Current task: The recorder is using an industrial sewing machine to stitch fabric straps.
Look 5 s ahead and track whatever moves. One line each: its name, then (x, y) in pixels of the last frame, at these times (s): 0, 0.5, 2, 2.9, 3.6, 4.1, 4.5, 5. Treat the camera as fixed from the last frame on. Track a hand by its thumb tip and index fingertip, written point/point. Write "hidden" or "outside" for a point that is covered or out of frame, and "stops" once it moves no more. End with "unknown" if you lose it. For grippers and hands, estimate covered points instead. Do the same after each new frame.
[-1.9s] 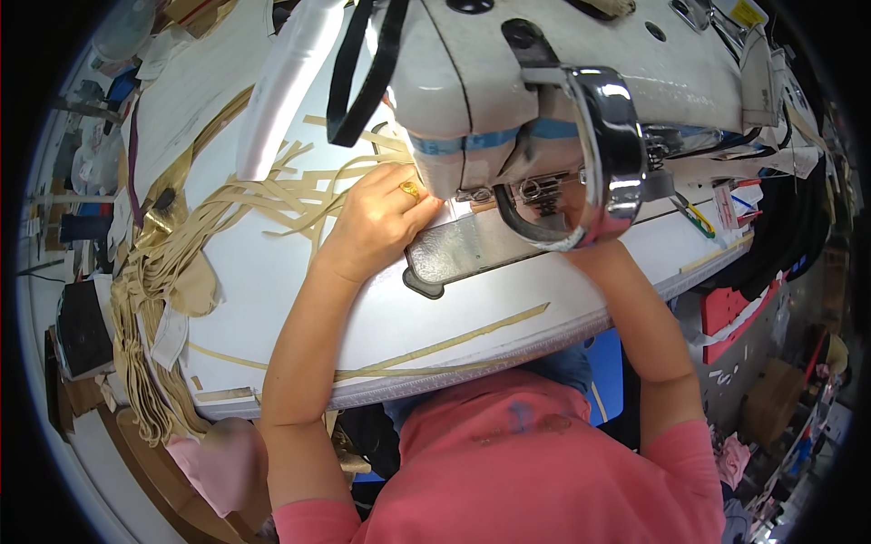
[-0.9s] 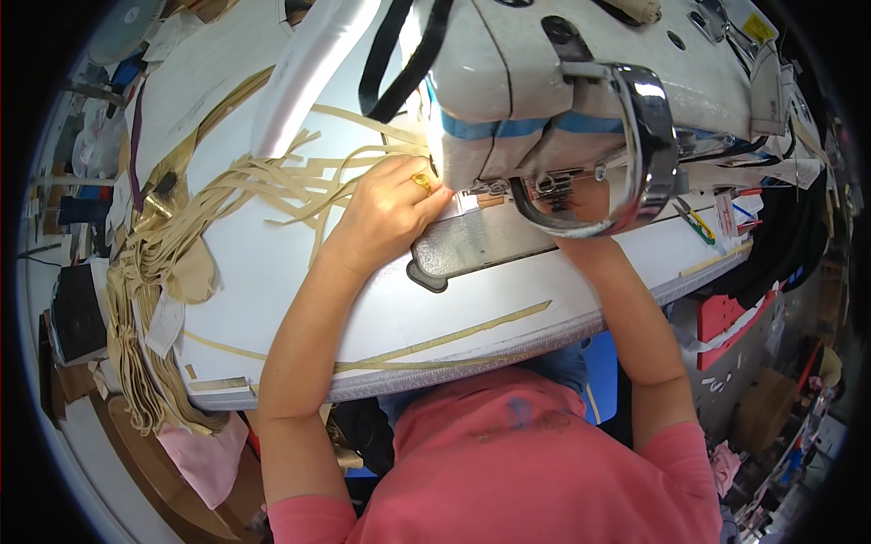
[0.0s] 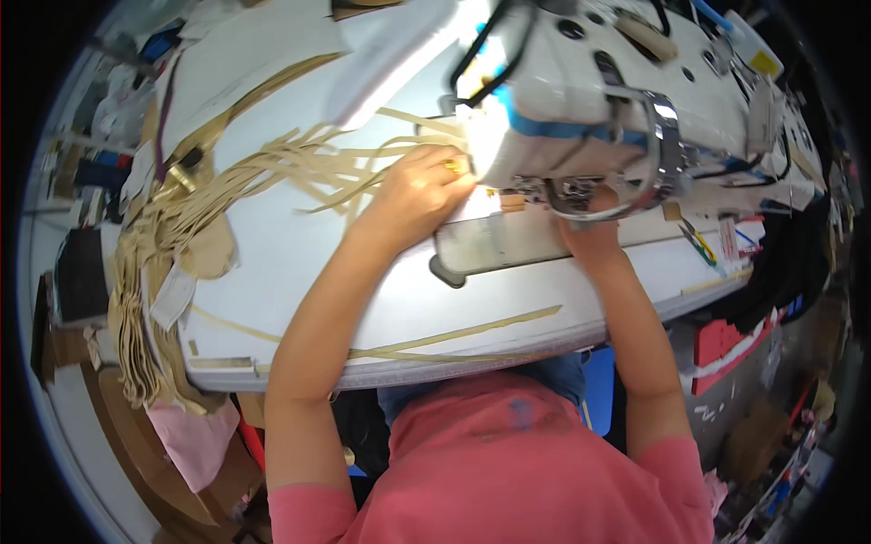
beige fabric strap: (373, 180) (402, 184) (402, 184) (402, 184) (402, 184) hidden hidden hidden
beige fabric strap: hidden (276, 160) (413, 272) (429, 289) (466, 275) (488, 237) stops
left hand: (465, 192)/(466, 186) (261, 162)/(262, 151) (395, 282)/(397, 276) (426, 291)/(421, 278) (459, 273)/(457, 265) (489, 232)/(477, 229) (474, 230)/(466, 227) (470, 254)/(485, 235)
right hand: (546, 202)/(551, 201) (564, 185)/(557, 184) (431, 271)/(437, 268) (440, 283)/(440, 272) (479, 273)/(486, 271) (520, 256)/(505, 241) (513, 254)/(503, 240) (510, 252)/(504, 239)

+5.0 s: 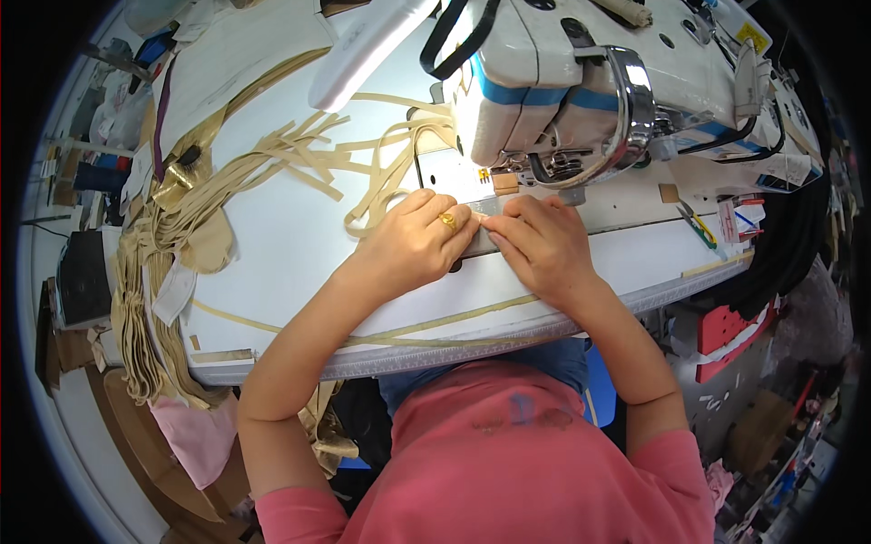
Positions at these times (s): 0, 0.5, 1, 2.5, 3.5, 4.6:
beige fabric strap: (479, 218) (477, 187) (475, 189) (372, 169) (365, 180) (390, 140)
left hand: (458, 238)/(471, 219) (458, 196)/(472, 183) (456, 195)/(468, 181) (452, 187)/(446, 183) (456, 183)/(452, 181) (251, 161)/(250, 150)
right hand: (498, 235)/(491, 221) (500, 214)/(489, 191) (502, 212)/(490, 187) (532, 185)/(538, 189) (553, 186)/(546, 187) (546, 165)/(540, 169)

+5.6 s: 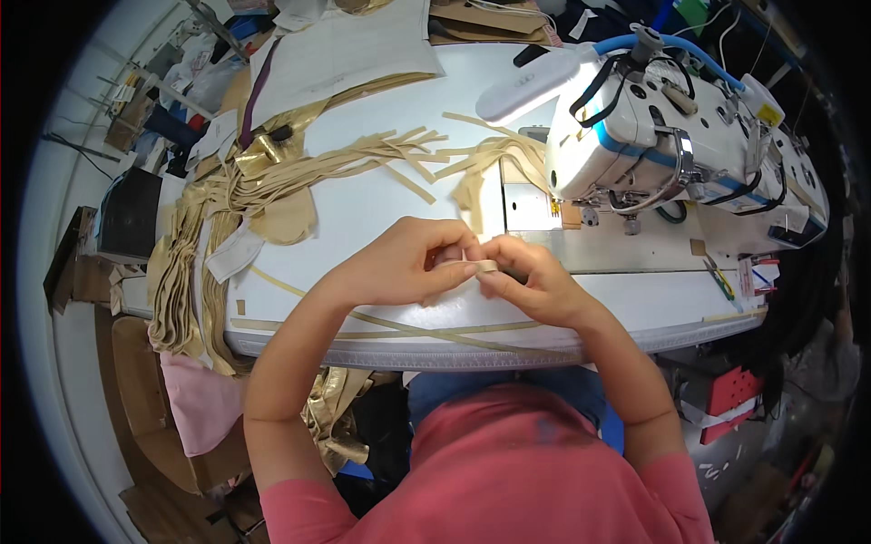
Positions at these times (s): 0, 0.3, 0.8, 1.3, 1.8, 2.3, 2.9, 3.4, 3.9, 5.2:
beige fabric strap: (483, 267) (491, 272) (486, 276) (509, 280) (516, 273) (521, 271) (469, 296) (476, 288) (478, 282) (444, 273)
left hand: (471, 272)/(468, 269) (474, 256)/(480, 277) (472, 269)/(469, 263) (502, 284)/(496, 276) (504, 282)/(501, 271) (514, 283)/(507, 266) (429, 236)/(436, 229) (530, 248)/(527, 244) (538, 245)/(523, 237) (535, 223)/(547, 216)
right hand: (485, 280)/(478, 251) (515, 268)/(511, 271) (512, 294)/(511, 292) (515, 289)/(516, 268) (523, 275)/(525, 267) (527, 275)/(534, 268) (520, 281)/(527, 245) (516, 345)/(514, 327) (558, 268)/(553, 250) (565, 250)/(558, 225)

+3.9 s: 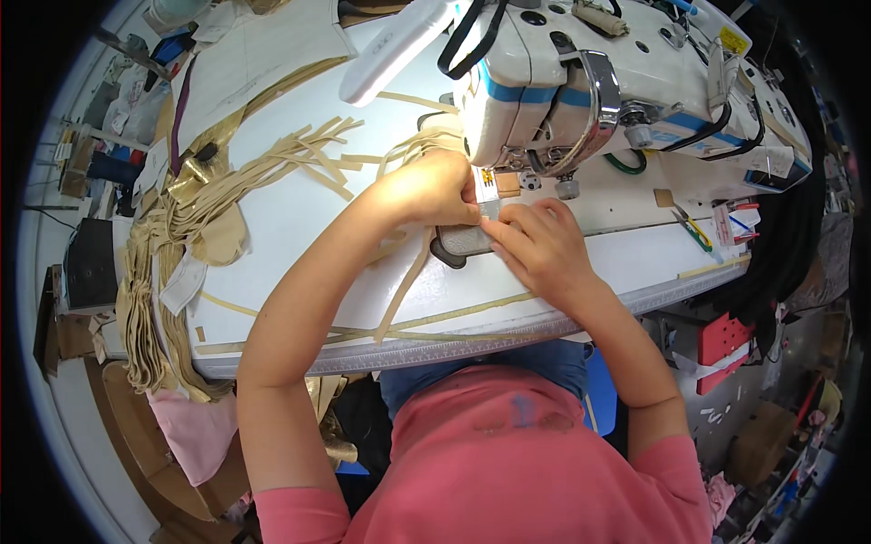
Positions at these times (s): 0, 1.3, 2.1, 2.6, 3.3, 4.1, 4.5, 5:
beige fabric strap: (415, 269) (375, 267) (374, 261) (371, 262) (372, 265) (372, 267) (371, 260) (358, 262)
left hand: (475, 218)/(459, 212) (468, 195)/(479, 186) (455, 191)/(465, 182) (453, 194)/(464, 183) (456, 193)/(465, 183) (454, 197)/(461, 189) (461, 185)/(468, 176) (457, 178)/(464, 171)
right hand: (501, 241)/(490, 223) (506, 219)/(495, 194) (504, 219)/(493, 190) (503, 219)/(491, 196) (532, 205)/(541, 215) (548, 184)/(546, 189) (555, 191)/(544, 188) (541, 185)/(540, 188)

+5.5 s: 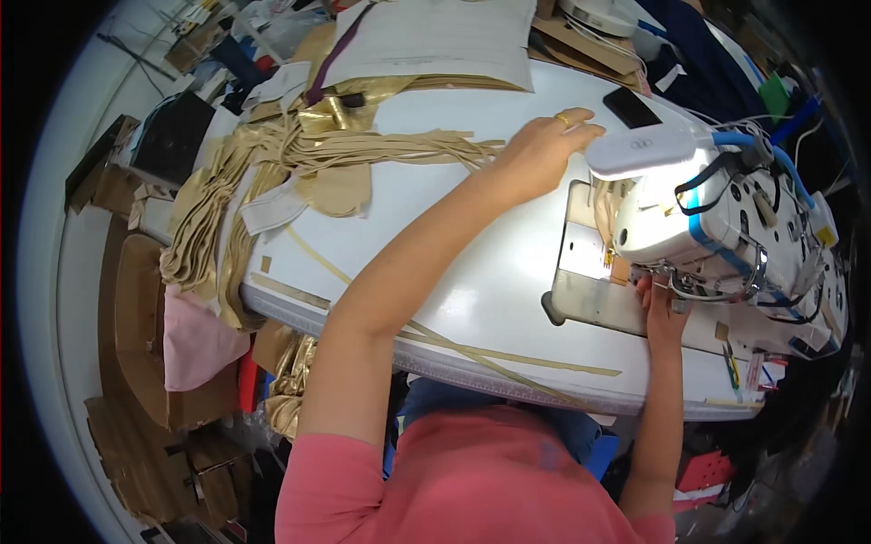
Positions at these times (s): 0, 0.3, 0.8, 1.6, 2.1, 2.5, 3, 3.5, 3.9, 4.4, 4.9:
beige fabric strap: hidden hidden (371, 137) (507, 256) (531, 303) (534, 311) (545, 299) (570, 315) (574, 314) (581, 306) (525, 294)
left hand: (567, 144)/(592, 131) (372, 124)/(375, 118) (349, 137)/(353, 131) (497, 273)/(495, 267) (516, 289)/(517, 283) (531, 296)/(529, 289) (542, 311)/(556, 278) (562, 311)/(564, 301) (561, 313)/(563, 303) (574, 301)/(571, 298) (587, 280)/(576, 279)
right hand: (655, 273)/(648, 276) (648, 270)/(646, 269) (644, 273)/(642, 266) (558, 291)/(551, 252) (547, 286)/(534, 290) (547, 307)/(544, 295) (574, 305)/(580, 301) (585, 316)/(593, 315) (585, 318)/(591, 311) (599, 320)/(601, 317) (602, 312)/(598, 289)

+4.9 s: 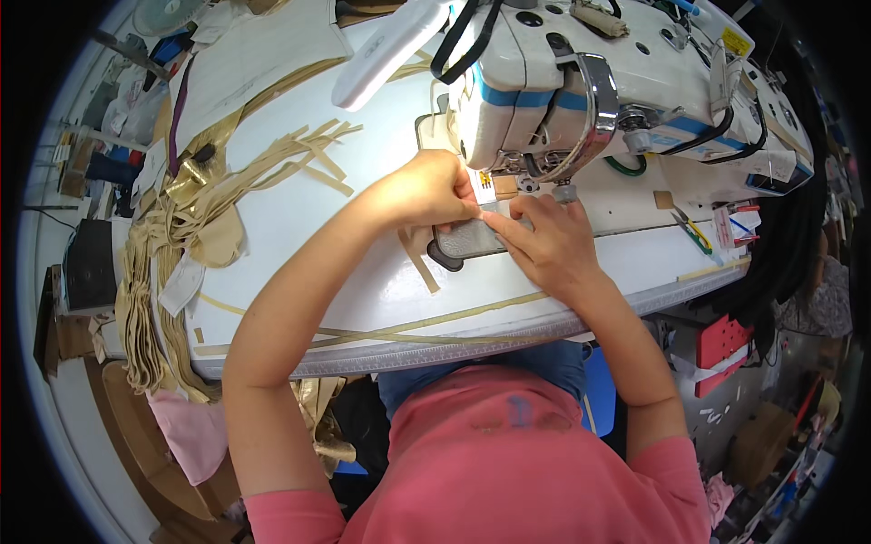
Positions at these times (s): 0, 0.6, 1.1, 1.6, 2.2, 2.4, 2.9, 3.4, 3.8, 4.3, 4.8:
beige fabric strap: (415, 256) (383, 186) (379, 151) (380, 143) (380, 139) (379, 136) (383, 135) (378, 135) (388, 124) (444, 122) (431, 106)
left hand: (475, 213)/(461, 216) (459, 227)/(470, 216) (461, 197)/(470, 187) (455, 202)/(457, 196) (459, 193)/(461, 186) (456, 194)/(462, 185) (463, 195)/(469, 187) (451, 189)/(457, 181) (457, 181)/(465, 172) (400, 131)/(420, 109) (224, 175)/(224, 165)
right hand: (509, 237)/(490, 216) (503, 238)/(484, 214) (505, 221)/(491, 197) (505, 215)/(488, 190) (546, 190)/(547, 194) (547, 180)/(547, 185) (548, 191)/(545, 194) (544, 184)/(542, 190) (547, 185)/(549, 192) (545, 180)/(549, 177) (540, 176)/(540, 175)

